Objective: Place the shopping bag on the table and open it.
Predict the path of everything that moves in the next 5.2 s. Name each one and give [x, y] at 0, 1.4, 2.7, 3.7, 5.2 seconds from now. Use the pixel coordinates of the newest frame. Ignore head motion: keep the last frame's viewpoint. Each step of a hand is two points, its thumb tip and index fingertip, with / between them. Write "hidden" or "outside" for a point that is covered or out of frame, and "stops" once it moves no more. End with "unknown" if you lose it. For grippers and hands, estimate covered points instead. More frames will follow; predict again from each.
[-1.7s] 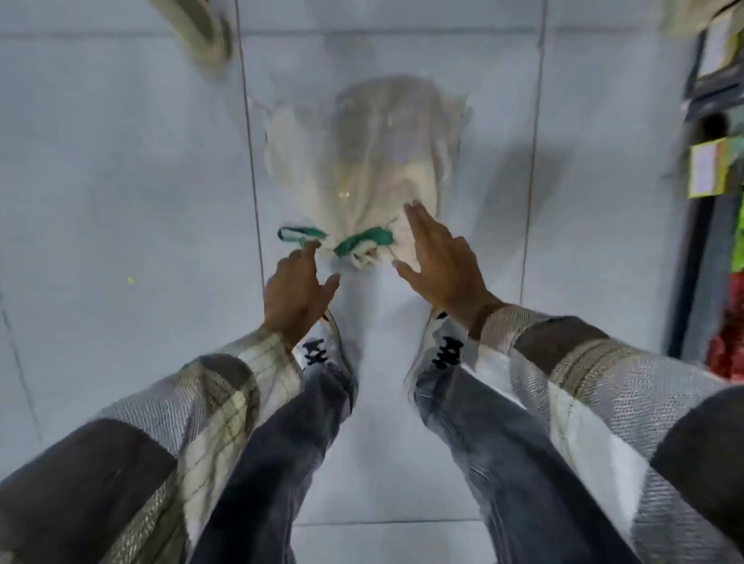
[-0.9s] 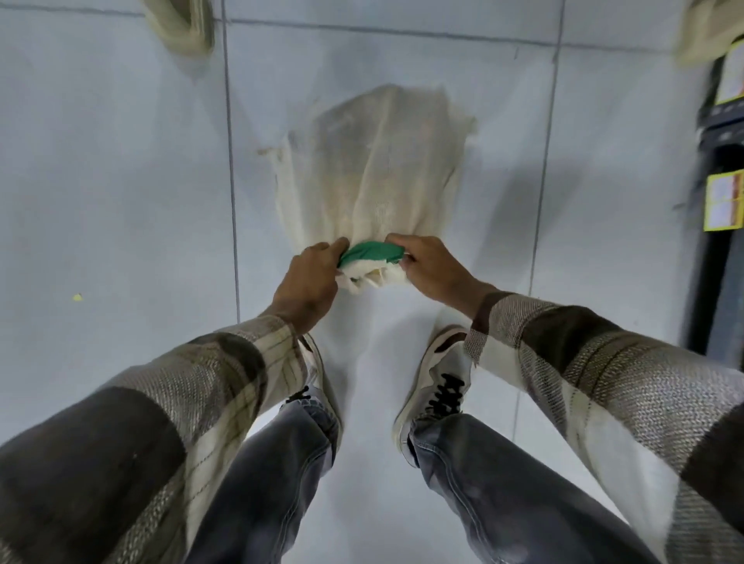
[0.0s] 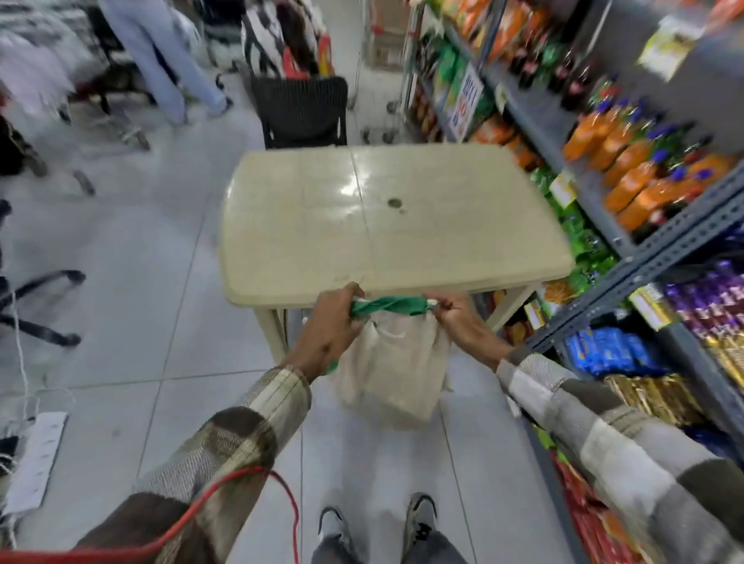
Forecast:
cream cloth shopping bag with green handles: [393, 361] [395, 158] [376, 196] [374, 203] [379, 203]
left hand: [358, 313]/[362, 303] [373, 119]/[378, 109] [365, 206]/[367, 205] [367, 226]/[358, 229] [312, 246]/[307, 234]
right hand: [431, 303]/[410, 301] [423, 117]/[414, 115] [381, 224]/[376, 218] [380, 220]/[374, 219] [417, 191]/[414, 192]

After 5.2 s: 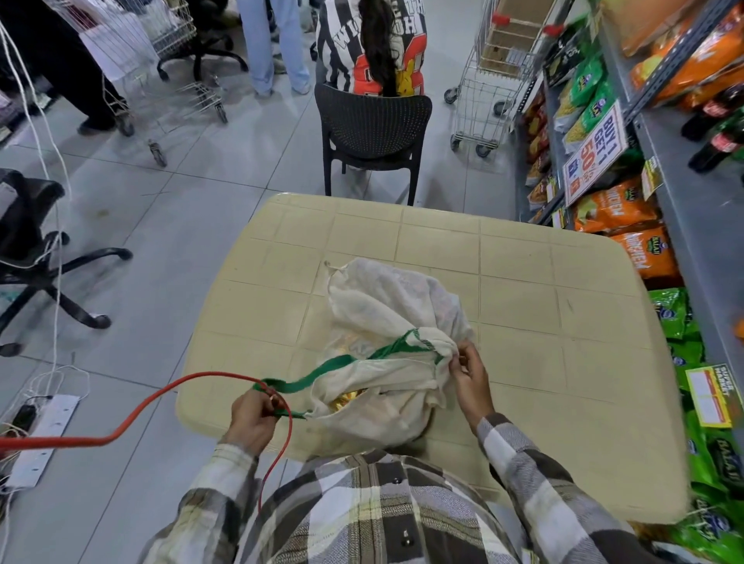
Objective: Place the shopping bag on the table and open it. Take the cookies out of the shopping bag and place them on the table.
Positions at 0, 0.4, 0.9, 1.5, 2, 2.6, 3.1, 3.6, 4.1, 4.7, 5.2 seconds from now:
gold Krack Jack biscuit pack: hidden hidden hidden hidden hidden [342, 396] [342, 396] [342, 396] [362, 336] [371, 363] [379, 379]
left hand: [271, 405]/[271, 385] [251, 339]/[258, 335] [249, 385]/[242, 398] [348, 382]/[343, 374] [313, 406]/[308, 401] [313, 392]/[316, 379] [334, 348]/[343, 322] [330, 321]/[336, 300] [332, 360]/[335, 335] [327, 362]/[330, 363] [358, 355]/[356, 380]
right hand: [451, 353]/[445, 356] [430, 366]/[441, 366] [482, 398]/[497, 387] [465, 412]/[458, 379] [479, 444]/[488, 412] [391, 423]/[390, 407] [418, 373]/[420, 321] [445, 357]/[420, 313] [423, 383]/[414, 368] [411, 387]/[412, 392] [404, 380]/[419, 389]

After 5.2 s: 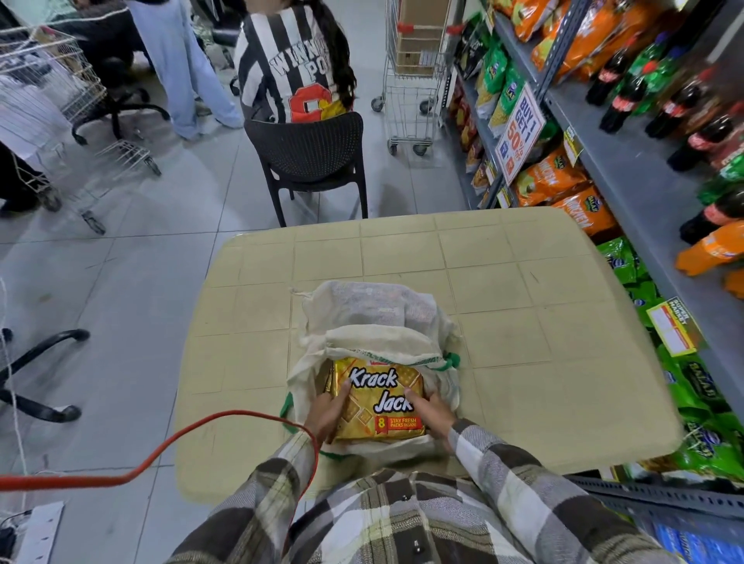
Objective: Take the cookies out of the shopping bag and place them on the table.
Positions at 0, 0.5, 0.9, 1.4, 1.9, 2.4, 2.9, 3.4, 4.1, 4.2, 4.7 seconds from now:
gold Krack Jack biscuit pack: [378, 398] [380, 411] [434, 409] [545, 368] [554, 389] stops
gold Krack Jack biscuit pack: hidden hidden [360, 391] [360, 391] [360, 391] [360, 391] [368, 401] [377, 391] [382, 405] [382, 409] [375, 421]
left hand: [351, 378]/[355, 403] [340, 398]/[348, 417] [377, 399]/[377, 418] [514, 371]/[504, 385] [540, 413]/[536, 409] [390, 367]/[392, 368] [330, 398]/[326, 399] [337, 387]/[334, 385] [359, 423]/[340, 421] [357, 420]/[340, 424] [327, 461]/[319, 446]
right hand: [402, 390]/[418, 394] [397, 408]/[399, 414] [461, 430]/[452, 414] [573, 373]/[570, 372] [599, 399]/[596, 393] [447, 370]/[435, 362] [398, 414]/[401, 416] [401, 394]/[405, 402] [415, 403]/[419, 404] [424, 409]/[421, 409] [429, 450]/[436, 419]

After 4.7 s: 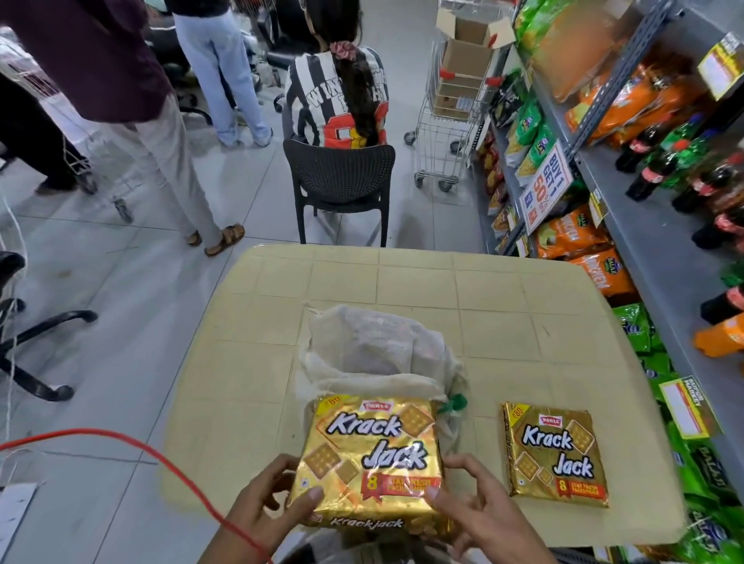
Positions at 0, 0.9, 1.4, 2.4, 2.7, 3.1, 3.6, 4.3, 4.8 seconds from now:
cream cloth shopping bag with green handles: [381, 366] [381, 366] [381, 366] [376, 383] [375, 381] [382, 381] [386, 376] [400, 351] [392, 351]
gold Krack Jack biscuit pack: [372, 461] [223, 357] [218, 392] [223, 394] [218, 390] stops
left hand: [318, 496]/[311, 477] [188, 396]/[188, 386] [184, 428]/[178, 418] [236, 408]/[218, 394] [382, 403]/[377, 380] [375, 362]/[379, 362] [376, 347]/[367, 314] [361, 299]/[369, 286] [377, 346]/[378, 293]
right hand: [425, 502]/[433, 467] [250, 364]/[256, 341] [243, 398]/[242, 381] [425, 403]/[423, 382] [414, 375]/[411, 366] [413, 396]/[405, 392] [420, 342]/[417, 350] [440, 338]/[435, 336] [416, 350]/[426, 308]

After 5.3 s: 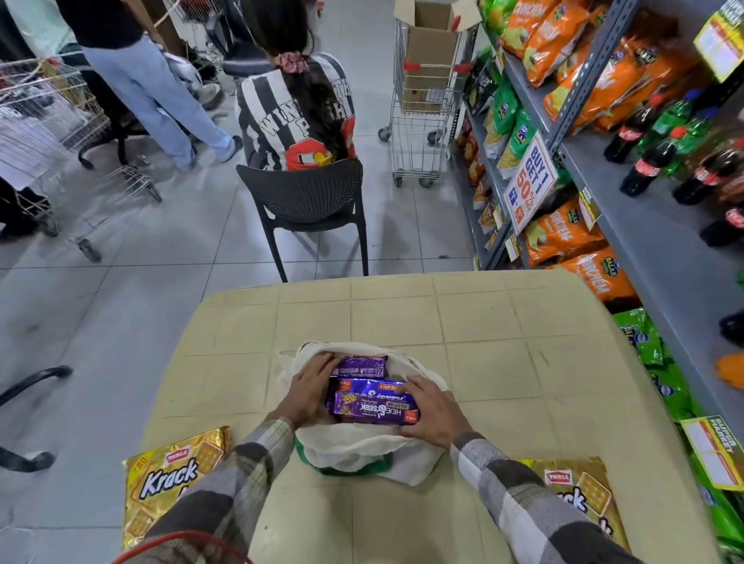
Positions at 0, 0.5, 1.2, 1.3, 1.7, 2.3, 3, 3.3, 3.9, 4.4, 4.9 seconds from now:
slim purple Hide & Seek cookie pack: [377, 408] [379, 406] [408, 348] [446, 353] [533, 401] [538, 420] [551, 419] stops
blue Hide & Seek creme sandwiches pack: [372, 388] [372, 388] [372, 388] [372, 388] [372, 388] [372, 388] [371, 400] [372, 399] [377, 394] [373, 369] [265, 322]
left hand: [346, 419]/[344, 361] [352, 417]/[349, 382] [383, 374]/[387, 347] [416, 379]/[421, 354] [520, 414]/[516, 394] [523, 418]/[516, 391] [341, 388]/[338, 381] [339, 401]/[327, 402] [343, 394]/[340, 388] [329, 362]/[334, 351] [226, 327]/[236, 323]
right hand: [394, 431]/[400, 386] [406, 425]/[411, 398] [454, 371]/[457, 345] [491, 374]/[492, 348] [587, 421]/[580, 396] [589, 436]/[572, 393] [409, 394]/[397, 388] [416, 413]/[425, 403] [414, 416]/[414, 422] [414, 376]/[413, 376] [302, 324]/[301, 321]

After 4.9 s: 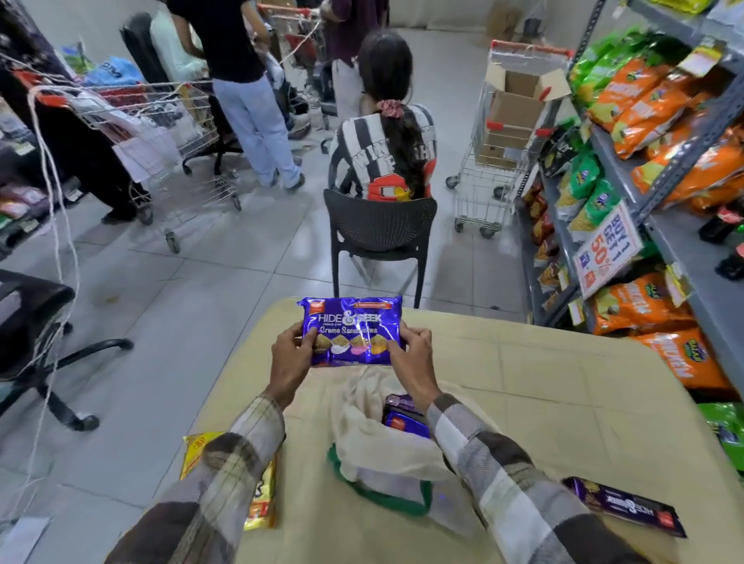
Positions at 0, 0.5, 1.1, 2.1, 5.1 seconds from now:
blue Hide & Seek creme sandwiches pack: [351, 331] [286, 363] [285, 371] stops
slim purple Hide & Seek cookie pack: [403, 405] [403, 405] [403, 405] [415, 406] [631, 448]
left hand: [313, 329]/[320, 328] [252, 366]/[257, 364] [270, 369]/[263, 357] [388, 387]/[382, 385] [459, 389]/[467, 388]
right hand: [383, 340]/[385, 337] [314, 371]/[315, 369] [339, 377]/[330, 364] [432, 425]/[439, 408] unknown

